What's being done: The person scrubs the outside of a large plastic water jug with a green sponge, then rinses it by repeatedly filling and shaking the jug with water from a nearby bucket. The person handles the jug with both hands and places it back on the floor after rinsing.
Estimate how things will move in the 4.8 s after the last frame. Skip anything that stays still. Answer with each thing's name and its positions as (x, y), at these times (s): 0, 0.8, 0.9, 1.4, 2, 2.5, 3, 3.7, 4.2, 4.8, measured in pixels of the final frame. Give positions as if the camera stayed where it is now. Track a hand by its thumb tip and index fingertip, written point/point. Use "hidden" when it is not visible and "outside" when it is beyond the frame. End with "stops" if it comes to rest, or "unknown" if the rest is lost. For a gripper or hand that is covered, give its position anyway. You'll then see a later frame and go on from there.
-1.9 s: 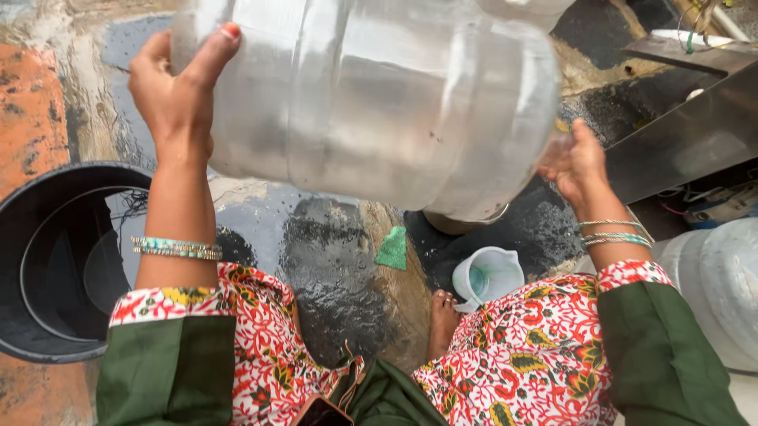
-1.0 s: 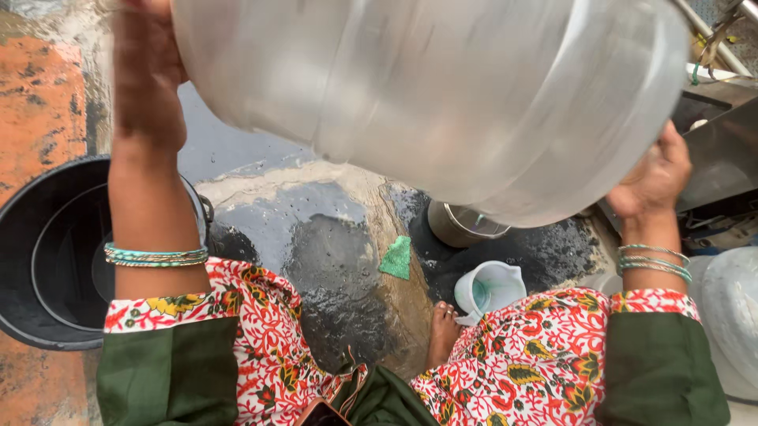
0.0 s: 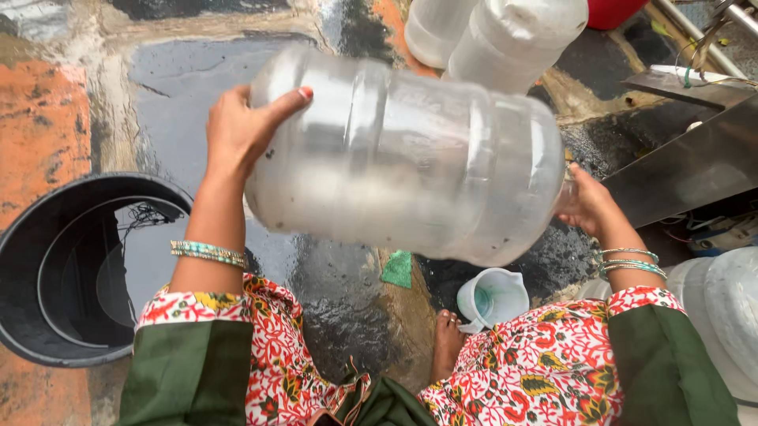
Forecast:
large clear plastic water jug: (403, 157) (397, 148) (398, 139) (409, 129) (410, 136) (404, 123) (405, 162) (397, 128) (404, 121) (403, 136)
left hand: (308, 92)/(267, 88) (305, 90)/(262, 76) (300, 90)/(261, 73) (313, 89)/(273, 59) (314, 94)/(273, 70) (287, 82)/(254, 53) (302, 95)/(268, 110) (288, 65)/(252, 48) (289, 65)/(261, 56) (296, 73)/(266, 75)
right hand: (576, 161)/(558, 177) (561, 170)/(541, 187) (566, 166)/(547, 182) (582, 158)/(560, 171) (581, 161)/(557, 181) (586, 150)/(558, 169) (571, 155)/(550, 170) (565, 156)/(537, 176) (571, 152)/(538, 176) (566, 162)/(538, 191)

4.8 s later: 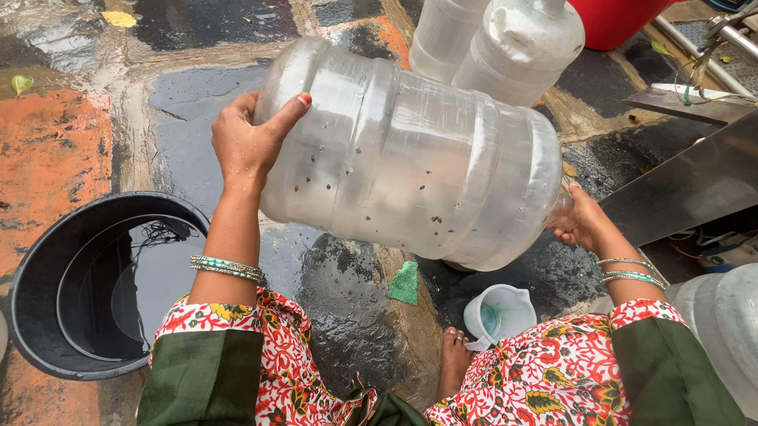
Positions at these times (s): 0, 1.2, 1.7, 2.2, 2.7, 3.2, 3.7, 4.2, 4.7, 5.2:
large clear plastic water jug: (410, 157) (397, 119) (405, 152) (400, 178) (419, 113) (403, 113) (411, 160) (410, 107) (423, 94) (392, 186)
left hand: (307, 103)/(279, 104) (201, 72)/(214, 72) (285, 97)/(261, 104) (303, 118)/(271, 125) (259, 82)/(241, 27) (282, 85)/(241, 57) (314, 90)/(288, 99) (281, 67)/(264, 52) (248, 61)/(248, 63) (297, 114)/(267, 135)
right hand: (572, 181)/(546, 209) (627, 144)/(599, 145) (603, 160)/(583, 170) (571, 175)/(553, 190) (626, 139)/(588, 135) (598, 129)/(580, 137) (577, 157)/(553, 182) (608, 144)/(572, 155) (636, 143)/(606, 146) (556, 173)/(535, 194)

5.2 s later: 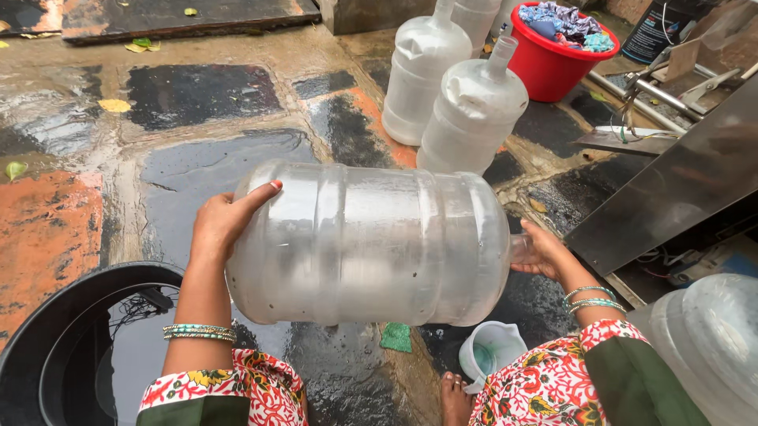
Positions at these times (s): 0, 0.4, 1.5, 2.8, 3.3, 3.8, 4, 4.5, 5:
large clear plastic water jug: (371, 245) (376, 232) (388, 161) (374, 238) (371, 241) (373, 243) (379, 227) (376, 242) (378, 237)
left hand: (274, 189)/(247, 208) (280, 185)/(252, 199) (209, 159)/(235, 134) (288, 190)/(251, 197) (286, 192)/(252, 200) (286, 193)/(249, 201) (278, 189)/(258, 187) (289, 193)/(257, 203) (292, 191)/(255, 203)
right hand: (523, 218)/(508, 239) (528, 211)/(515, 230) (607, 186)/(578, 192) (540, 218)/(522, 250) (532, 223)/(516, 258) (534, 224)/(519, 257) (552, 208)/(533, 231) (543, 213)/(522, 230) (542, 211)/(524, 236)

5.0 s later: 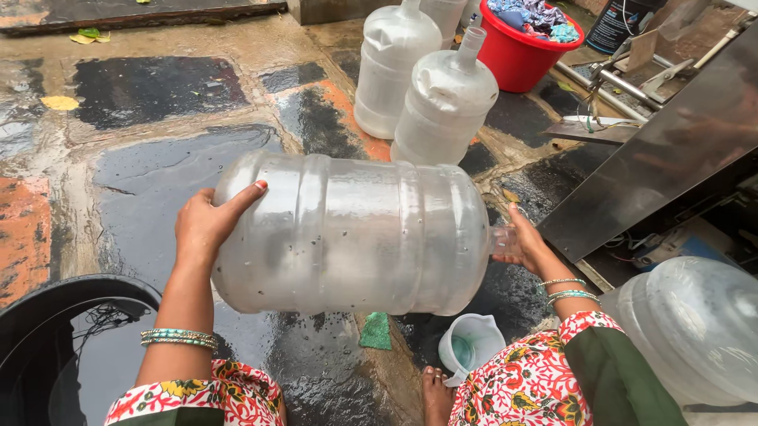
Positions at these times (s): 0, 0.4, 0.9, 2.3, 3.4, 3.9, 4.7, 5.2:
large clear plastic water jug: (353, 234) (354, 239) (350, 244) (333, 253) (349, 227) (349, 233) stops
left hand: (261, 191)/(222, 204) (268, 191)/(221, 204) (260, 194)/(223, 212) (254, 195)/(200, 211) (270, 185)/(225, 196) (273, 188)/(233, 206) (281, 190)/(237, 209) (282, 191)/(239, 210)
right hand: (513, 203)/(496, 227) (515, 205)/(499, 231) (512, 206)/(499, 228) (490, 220)/(478, 251) (507, 207)/(494, 221) (505, 210)/(490, 232) stops

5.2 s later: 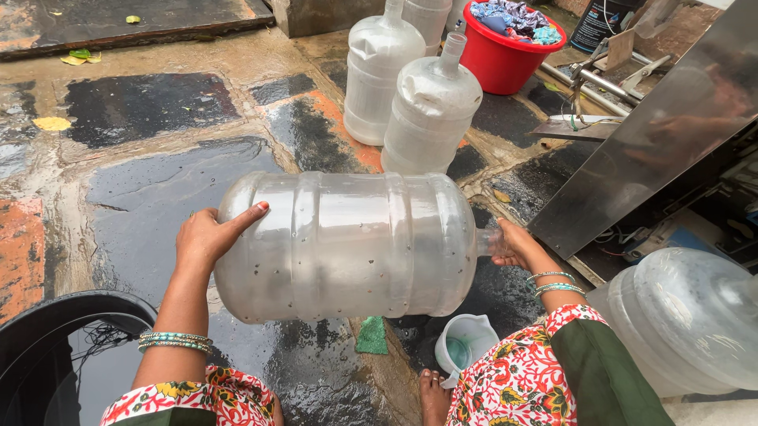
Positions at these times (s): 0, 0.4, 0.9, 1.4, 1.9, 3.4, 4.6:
large clear plastic water jug: (347, 246) (349, 247) (353, 246) (353, 246) (352, 246) (338, 219) (345, 239)
left hand: (274, 205)/(233, 227) (274, 206)/(232, 226) (276, 210)/(237, 231) (276, 210)/(237, 229) (272, 209)/(233, 229) (216, 197)/(218, 182) (247, 200)/(223, 213)
right hand: (498, 215)/(486, 239) (499, 215)/(488, 240) (501, 216)/(491, 242) (501, 217)/(491, 243) (501, 214)/(492, 239) (517, 198)/(493, 224) (505, 203)/(486, 235)

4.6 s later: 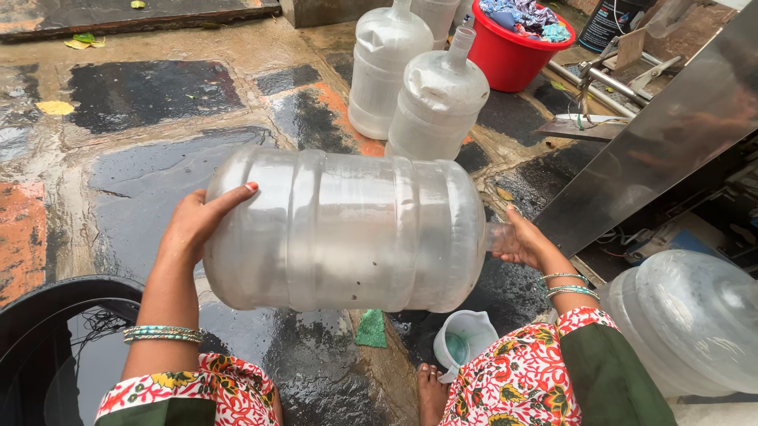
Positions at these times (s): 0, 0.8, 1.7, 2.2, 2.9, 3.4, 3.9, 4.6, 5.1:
large clear plastic water jug: (347, 231) (355, 198) (340, 241) (333, 165) (347, 164) (350, 218) (336, 223) (336, 187) (348, 208)
left hand: (251, 187)/(225, 199) (245, 170)/(233, 172) (247, 184)/(217, 199) (159, 148)/(190, 151) (136, 164)/(203, 166) (240, 179)/(208, 190) (235, 178)/(205, 190) (216, 154)/(196, 170) (233, 175)/(196, 179)
right hand: (509, 203)/(488, 234) (520, 191)/(500, 205) (492, 215)/(482, 245) (542, 183)/(518, 186) (554, 185)/(528, 185) (528, 194)/(506, 213) (515, 196)/(487, 234) (543, 183)/(524, 189) (535, 186)/(518, 195)

